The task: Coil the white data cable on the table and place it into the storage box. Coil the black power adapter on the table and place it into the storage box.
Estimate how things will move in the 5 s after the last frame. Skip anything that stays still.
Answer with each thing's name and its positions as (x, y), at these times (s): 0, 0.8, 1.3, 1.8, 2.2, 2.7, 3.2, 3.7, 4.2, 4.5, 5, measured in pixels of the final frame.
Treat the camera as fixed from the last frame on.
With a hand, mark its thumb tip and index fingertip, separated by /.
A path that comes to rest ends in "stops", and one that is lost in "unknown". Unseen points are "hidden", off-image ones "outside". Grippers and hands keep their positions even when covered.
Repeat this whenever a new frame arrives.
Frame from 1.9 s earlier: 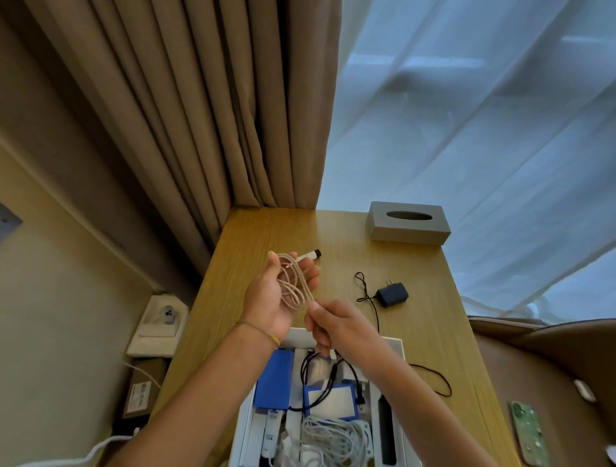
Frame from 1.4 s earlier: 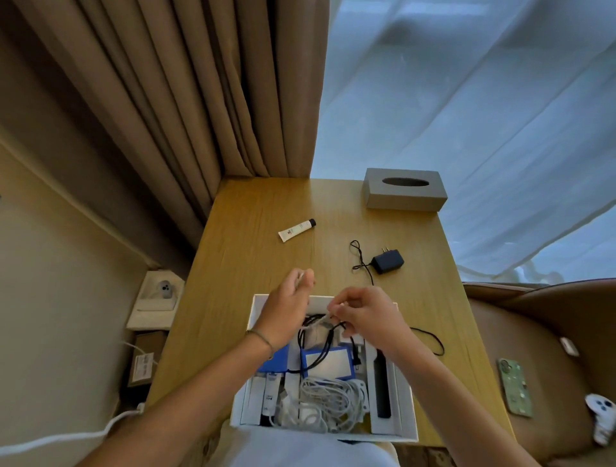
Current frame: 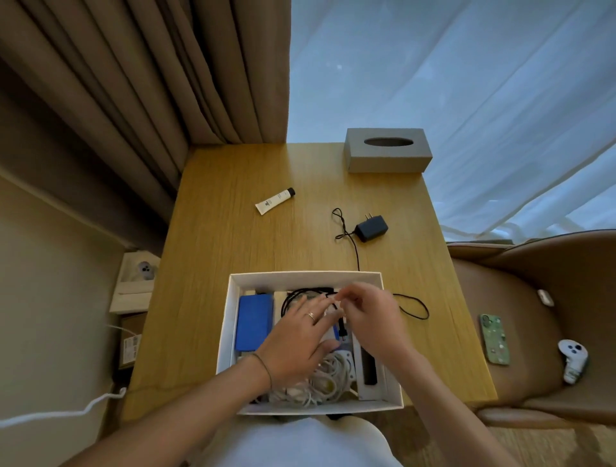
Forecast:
white data cable: (332, 304) (359, 259) stops
black power adapter: (371, 228) (371, 225) (384, 205) (374, 206) (292, 224) (203, 269) (197, 267) (179, 237) (213, 185) (251, 229) (237, 188)
left hand: (338, 335)/(342, 304) (345, 224)/(354, 227) (344, 208)/(351, 222) (365, 178)/(381, 188) (314, 181)/(316, 199) (249, 223)/(247, 240) (231, 210)/(225, 229) (179, 181)/(185, 195) (220, 185)/(208, 147) (248, 224)/(256, 186) (245, 191)/(240, 153)
right hand: (342, 299)/(334, 301) (374, 242)/(372, 212) (372, 219)/(385, 203) (410, 178)/(403, 167) (360, 170)/(355, 195) (331, 168)/(323, 175) (280, 207)/(283, 228) (326, 189)/(329, 207) (252, 254)/(254, 264) (301, 168)/(296, 184) (239, 239)/(234, 257)

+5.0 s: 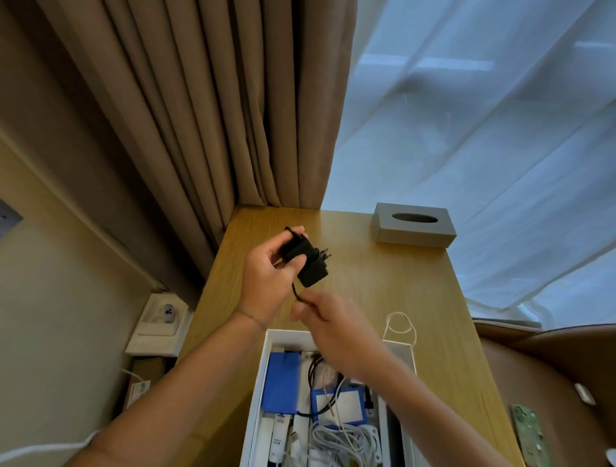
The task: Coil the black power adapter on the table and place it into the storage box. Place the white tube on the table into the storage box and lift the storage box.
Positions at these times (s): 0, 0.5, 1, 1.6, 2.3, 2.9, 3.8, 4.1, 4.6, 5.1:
black power adapter: (304, 260) (317, 271) (296, 310) (279, 282) (305, 301) (325, 358) (361, 409) stops
white tube with black cap: (309, 261) (309, 261) (309, 261) (309, 261) (309, 261) (309, 261) (309, 261) (309, 261) (311, 258) (323, 258)
left hand: (302, 259)/(303, 229) (303, 264)/(309, 240) (294, 305)/(307, 278) (278, 278)/(280, 253) (297, 299)/(296, 275) (316, 352)/(324, 327) (284, 324)/(295, 324) (292, 293)/(302, 293) (299, 264)/(302, 255) (322, 262)/(317, 259)
right hand: (295, 302)/(289, 318) (320, 289)/(312, 304) (323, 295)/(323, 307) (293, 333)/(295, 352) (299, 350)/(290, 364) (328, 341)/(321, 343) (359, 389)/(359, 383) (347, 334)/(337, 330) (331, 300)/(323, 293) (339, 303)/(332, 298)

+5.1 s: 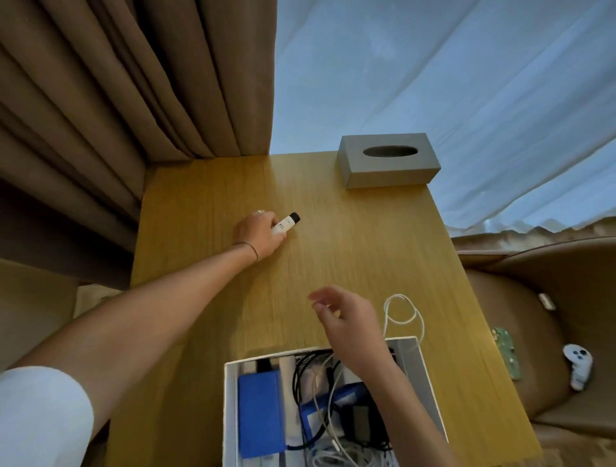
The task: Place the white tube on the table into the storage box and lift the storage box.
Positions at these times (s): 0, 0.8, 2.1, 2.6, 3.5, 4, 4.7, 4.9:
white data cable: (399, 315) (393, 310) (349, 403) (345, 437) (402, 418) outside outside hidden
black power adapter: (362, 424) (362, 424) (362, 424) (362, 424) (415, 420) outside outside hidden
white tube with black cap: (284, 224) (329, 393) (310, 404) (310, 404) (368, 379) outside outside hidden
white storage box: (330, 409) (330, 409) (330, 420) (326, 412) (366, 392) outside outside outside
left hand: (284, 232)/(276, 229) (330, 401)/(324, 379) (234, 430)/(226, 400) (230, 450)/outside (283, 396)/(293, 397) (390, 409)/(385, 429) outside unknown
right hand: (319, 302)/(307, 296) (401, 307)/(425, 291) (331, 466)/outside (416, 407)/(442, 445) (494, 425)/(499, 459) outside unknown

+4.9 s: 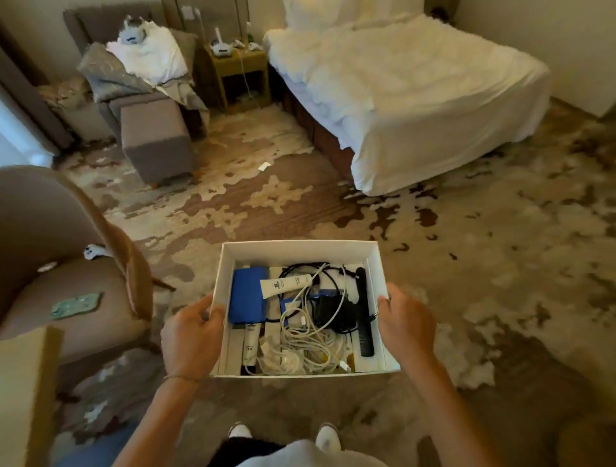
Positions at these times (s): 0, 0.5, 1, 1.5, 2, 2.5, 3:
white data cable: (314, 304) (501, 331) outside outside outside outside outside
black power adapter: (334, 312) (524, 350) outside outside outside outside outside
white tube with black cap: (287, 284) (484, 298) outside outside outside outside outside
white storage box: (303, 309) (496, 330) outside outside outside outside outside
left hand: (219, 303)/(225, 294) (419, 276)/(422, 266) (591, 294)/(594, 303) outside outside outside outside
right hand: (383, 293)/(385, 307) (597, 368)/(588, 376) outside outside outside outside outside

